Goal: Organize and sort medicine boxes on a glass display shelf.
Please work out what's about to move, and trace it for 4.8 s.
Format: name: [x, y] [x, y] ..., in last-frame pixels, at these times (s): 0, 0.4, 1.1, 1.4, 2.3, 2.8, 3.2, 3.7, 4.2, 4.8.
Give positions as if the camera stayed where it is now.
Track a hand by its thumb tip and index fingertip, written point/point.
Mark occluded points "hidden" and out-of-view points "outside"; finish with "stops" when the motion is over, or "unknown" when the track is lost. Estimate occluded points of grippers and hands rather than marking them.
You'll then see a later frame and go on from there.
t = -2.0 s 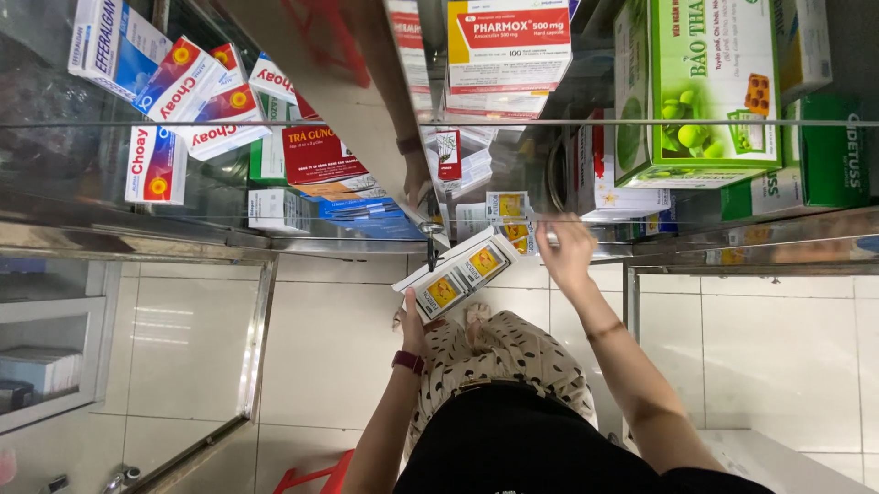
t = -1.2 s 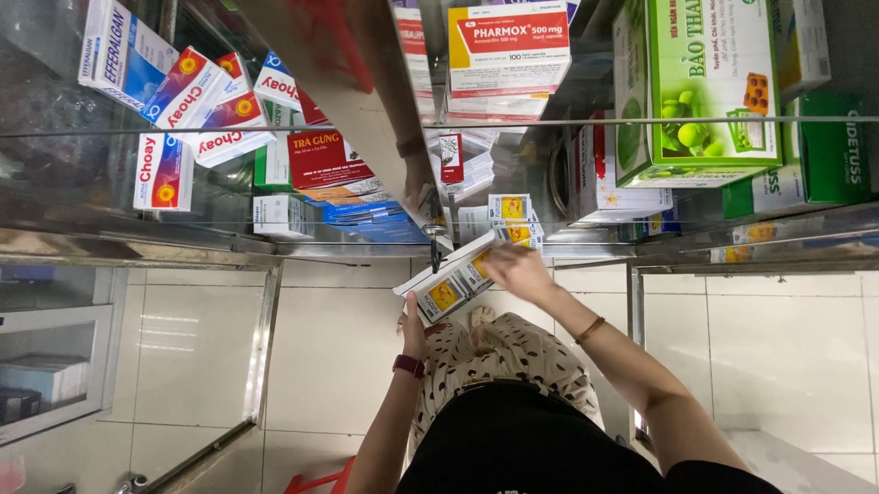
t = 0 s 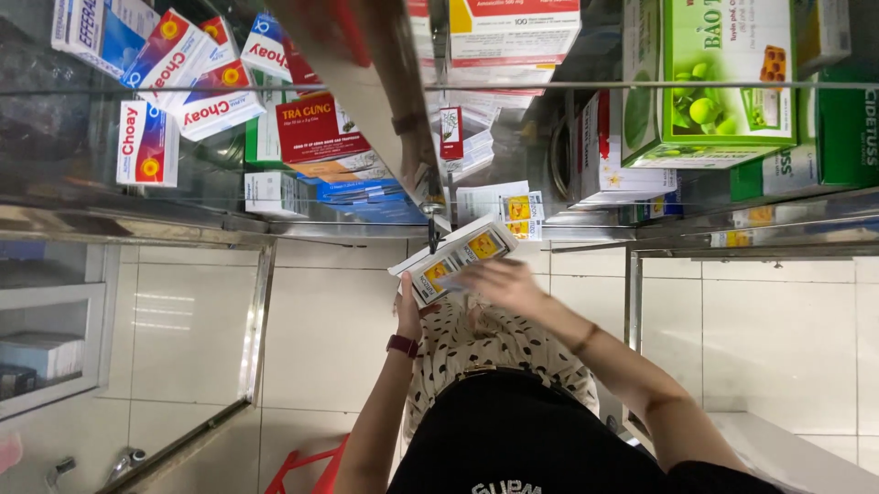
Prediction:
white and yellow medicine sachet: [455, 281] [425, 286] [434, 280] [439, 278] [429, 272] hidden hidden hidden hidden hidden
bunch of white and yellow sachets: [521, 215] [521, 215] [521, 215] [521, 215] [521, 215] [521, 215] [514, 212] [514, 218] [517, 222] [472, 269]
right hand: [467, 282]/[461, 271] [440, 288]/[432, 277] [473, 253]/[465, 248] [488, 264]/[477, 249] [426, 292]/[432, 286] [529, 220]/[532, 221] [516, 225]/[509, 186] [514, 231]/[519, 189] [514, 231]/[528, 217] [480, 270]/[481, 266]

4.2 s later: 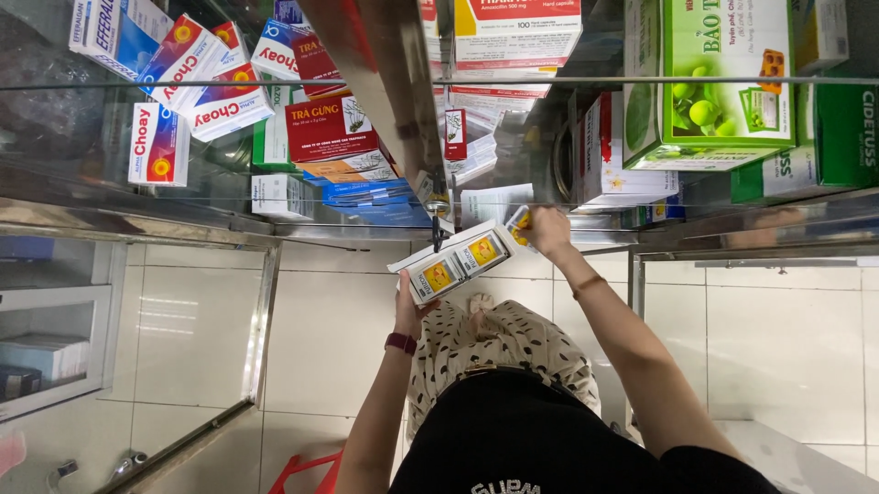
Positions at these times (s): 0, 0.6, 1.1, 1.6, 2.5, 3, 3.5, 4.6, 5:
orange and white Futizon box: [455, 262] [461, 258] [462, 260] [462, 264] [467, 260] [468, 258] [468, 258] [512, 241] [524, 243]
bunch of white and yellow sachets: [521, 228] [478, 274] [468, 287] [498, 260] [491, 252] [492, 253] [490, 251] hidden hidden
left hand: [401, 272]/[424, 272] [412, 275]/[427, 273] [412, 277]/[420, 277] [411, 276]/[425, 274] [415, 271]/[430, 271] [415, 270]/[431, 270] [418, 270]/[435, 270] [481, 259]/[453, 240] [498, 276]/[468, 242]
right hand: [517, 237]/[531, 224] [484, 276]/[485, 272] [461, 278]/[472, 291] [507, 252]/[513, 226] [498, 266]/[497, 261] [480, 273]/[506, 251] [478, 288]/[474, 265] [563, 247]/[567, 224] [566, 251]/[570, 231]

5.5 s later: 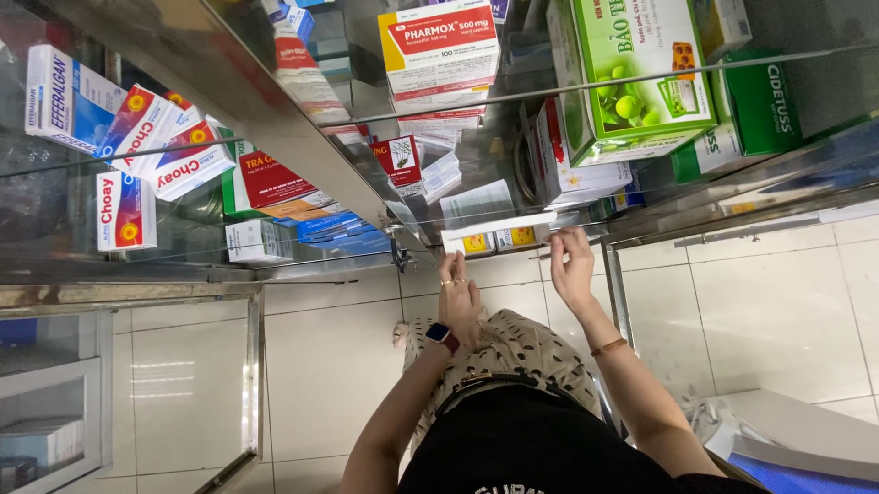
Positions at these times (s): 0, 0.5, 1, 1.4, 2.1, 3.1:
orange and white Futizon box: [497, 235] [491, 233] [495, 229] [497, 227] [494, 229] [491, 173]
left hand: [470, 280]/[453, 251] [466, 282]/[455, 251] [464, 284]/[457, 255] [467, 285]/[460, 249] [470, 280]/[462, 240] [425, 316]/[424, 296]
right hand: [553, 237]/[548, 236] [512, 246]/[515, 225] [517, 243]/[506, 223] [526, 239]/[506, 221] [512, 253]/[514, 228] [487, 209]/[514, 173]

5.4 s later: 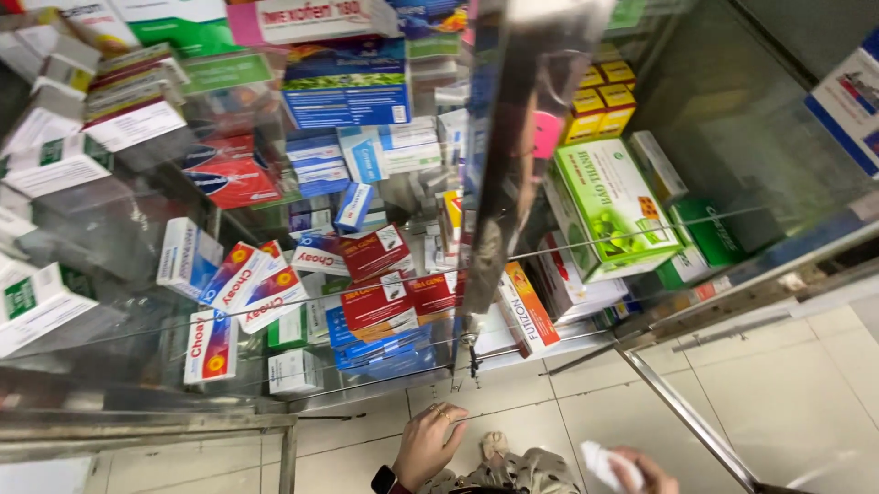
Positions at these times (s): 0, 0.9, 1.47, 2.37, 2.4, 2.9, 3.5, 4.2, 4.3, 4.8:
white wiping cloth: [610, 468] [564, 392] [626, 390] [511, 450] [515, 452] outside [526, 406] [563, 375] [565, 376] [553, 369]
green and white Loratadin box: hidden outside outside hidden hidden hidden outside outside outside [560, 11]
left hand: [465, 427]/[464, 418] [323, 92]/[297, 61] [427, 411]/[424, 367] [509, 422]/[507, 379] [512, 426]/[513, 383] outside/[538, 485] [529, 414]/[540, 386] [564, 376]/[563, 365] [570, 375]/[572, 363] [555, 367]/[555, 354]
right hand: [623, 461]/[623, 450] [572, 401]/[571, 390] [625, 400]/[634, 379] [553, 368]/[539, 350] [554, 366]/[540, 348] [601, 377]/[586, 358] outside outside [622, 15]/outside [545, 30]/outside

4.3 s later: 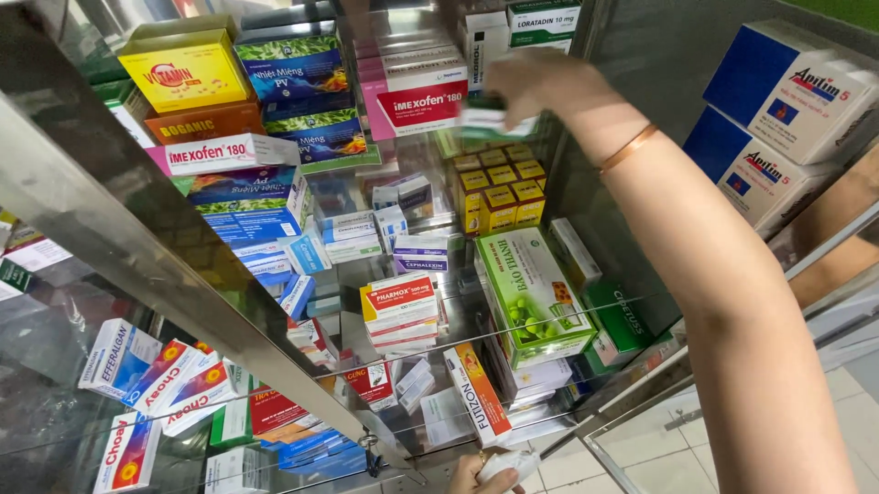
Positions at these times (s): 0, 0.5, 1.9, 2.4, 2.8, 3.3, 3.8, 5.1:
white wiping cloth: [508, 468] [497, 460] [502, 459] [494, 463] [489, 466] [490, 464] [506, 479] [618, 146]
green and white Loratadin box: [496, 122] [415, 155] stops
green and white Loratadin box: [545, 21] [545, 21] [411, 184] [431, 177] stops
green and white Loratadin box: [534, 50] [534, 50] [534, 50] [537, 61] [539, 58] [522, 83] [476, 152] [448, 220]
green and white Loratadin box: hidden [543, 85] [543, 85] [543, 85] [543, 85] [523, 102] [484, 170] [428, 282]
left hand: [511, 467]/[517, 452] [496, 458]/[501, 442] [503, 465]/[504, 446] [493, 464]/[493, 451] [490, 465]/[491, 457] [493, 467]/[493, 459] [508, 481]/[511, 471] [516, 473]/[520, 472]
right hand: [511, 129]/[498, 103] [440, 145]/[434, 107] [429, 184]/[424, 163] [557, 59]/[552, 23] [567, 54]/[568, 35] [543, 114]/[542, 63] [508, 182]/[495, 148] [633, 181]/[649, 137]

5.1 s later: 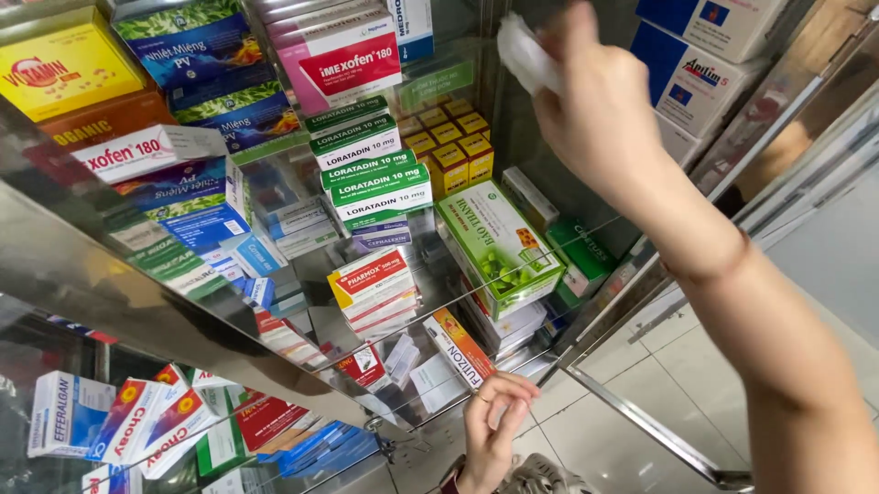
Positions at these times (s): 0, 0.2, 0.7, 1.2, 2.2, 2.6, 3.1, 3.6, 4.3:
white wiping cloth: [527, 55] [505, 52] [508, 264] [501, 70] [486, 177] [608, 202] [508, 241] [521, 317] [514, 378]
green and white Loratadin box: [382, 196] [382, 196] [382, 196] [382, 196] [382, 196] [382, 196] [382, 196] [461, 360] [501, 373]
left hand: [521, 402]/[524, 400] [521, 401]/[525, 408] [511, 396]/[515, 403] [512, 394]/[513, 399] [518, 403]/[517, 409] [513, 397]/[514, 402] [454, 297]/[426, 276] [483, 329]/[452, 300] [568, 399]/[478, 302]
right hand: [551, 87]/[553, 37] [538, 70]/[511, 35] [560, 273]/[487, 251] [537, 87]/[508, 63] [538, 190]/[469, 173] [649, 223]/[584, 181] [559, 255]/[490, 239] [551, 346]/[522, 323] [538, 359]/[509, 324]

